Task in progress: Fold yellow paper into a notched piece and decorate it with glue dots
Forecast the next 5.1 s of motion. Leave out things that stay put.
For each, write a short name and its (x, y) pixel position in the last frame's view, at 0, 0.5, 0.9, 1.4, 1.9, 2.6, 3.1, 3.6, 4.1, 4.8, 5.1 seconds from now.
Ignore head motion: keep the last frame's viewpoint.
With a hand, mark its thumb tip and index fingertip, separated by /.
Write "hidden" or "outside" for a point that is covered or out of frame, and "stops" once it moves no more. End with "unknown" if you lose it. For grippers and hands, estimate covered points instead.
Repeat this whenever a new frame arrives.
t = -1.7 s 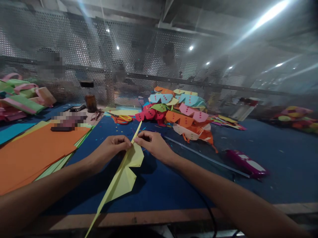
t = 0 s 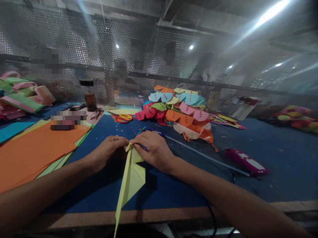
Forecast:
yellow folded paper glasses: (132, 167) (133, 167) (135, 167) (136, 168) (136, 168) (136, 170) (136, 169) (137, 165) (136, 162) stops
left hand: (132, 141)/(133, 148) (135, 143)/(132, 147) (136, 144)/(132, 150) (137, 147)/(133, 154) (138, 147)/(133, 154) (139, 153)/(134, 157) (139, 156)/(133, 160) stops
right hand: (134, 144)/(130, 143) (136, 141)/(131, 143) (134, 141)/(134, 144) (133, 141)/(135, 145) (132, 141)/(135, 145) (133, 142)/(136, 145) (130, 142)/(138, 149) (133, 137)/(141, 146) (135, 133)/(143, 144) (136, 132)/(143, 145) (131, 143)/(139, 147)

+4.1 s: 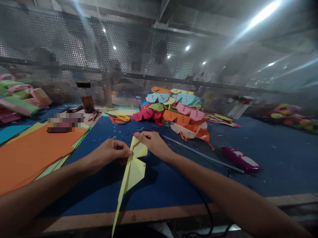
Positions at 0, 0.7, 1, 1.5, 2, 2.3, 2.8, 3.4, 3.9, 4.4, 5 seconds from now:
yellow folded paper glasses: (134, 162) (134, 161) (135, 162) (135, 160) (136, 159) (136, 158) (137, 155) (138, 154) (129, 130) stops
left hand: (136, 156)/(129, 158) (136, 155)/(129, 158) (136, 157)/(129, 159) (135, 158)/(129, 160) (136, 157)/(130, 160) (136, 154)/(131, 159) (137, 153)/(130, 148) (136, 154)/(138, 153) (128, 141)/(127, 131) (128, 142)/(126, 130) (129, 143)/(127, 130)
right hand: (133, 134)/(140, 145) (133, 132)/(141, 145) (129, 143)/(136, 148) (134, 134)/(138, 146) (130, 141)/(137, 146) (133, 135)/(137, 144) (136, 131)/(138, 140) (137, 129)/(139, 140) (140, 135)/(135, 132) (129, 151)/(126, 147) (129, 150)/(127, 146)

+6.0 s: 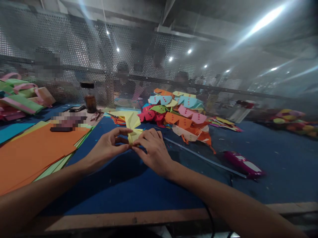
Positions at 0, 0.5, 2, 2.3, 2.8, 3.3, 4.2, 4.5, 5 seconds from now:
left hand: (132, 145)/(133, 132) (132, 141)/(131, 133) (131, 140)/(130, 134) (132, 140)/(130, 134) (132, 140)/(130, 134) (130, 138)/(123, 129) (130, 136)/(127, 140) stops
right hand: (132, 147)/(134, 145) (131, 148)/(134, 144) (129, 148)/(131, 152) (129, 148)/(132, 151) (130, 148)/(132, 153) (130, 147)/(130, 150) (128, 149)/(130, 156) (129, 149)/(131, 158) (129, 149)/(133, 159)

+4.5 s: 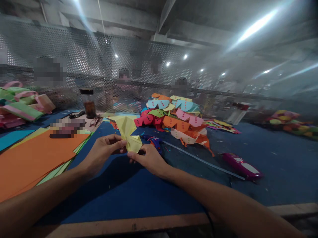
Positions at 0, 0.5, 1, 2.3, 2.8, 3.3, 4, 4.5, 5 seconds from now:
left hand: (129, 141)/(126, 145) (129, 143)/(126, 145) (130, 145)/(127, 146) (129, 145)/(126, 144) (129, 141)/(125, 146) (128, 139)/(125, 145) (127, 137)/(123, 146) (122, 131)/(122, 138) (118, 129)/(118, 135)
right hand: (128, 154)/(130, 162) (128, 154)/(132, 164) (129, 154)/(132, 163) (128, 153)/(128, 160) (128, 153)/(130, 161) (129, 153)/(130, 161) (131, 158)/(133, 167) (130, 156)/(131, 164) (129, 160)/(133, 170)

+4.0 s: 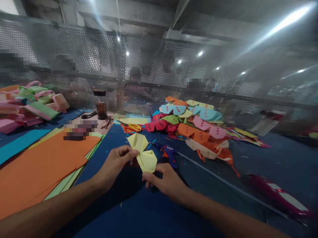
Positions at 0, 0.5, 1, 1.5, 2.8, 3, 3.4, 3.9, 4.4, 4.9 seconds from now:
left hand: (140, 151)/(135, 159) (136, 143)/(134, 150) (131, 140)/(130, 147) (133, 140)/(133, 147) (142, 154)/(138, 162) (142, 154)/(137, 163) (144, 160)/(139, 162) (144, 160)/(140, 161) (144, 162)/(144, 160) (132, 144)/(134, 143)
right hand: (143, 173)/(145, 184) (142, 171)/(143, 180) (141, 176)/(145, 187) (142, 172)/(143, 180) (141, 169)/(143, 177) (142, 170)/(144, 179) (143, 168)/(143, 176) (141, 170)/(143, 179) (146, 159)/(143, 168) (154, 152)/(153, 154)

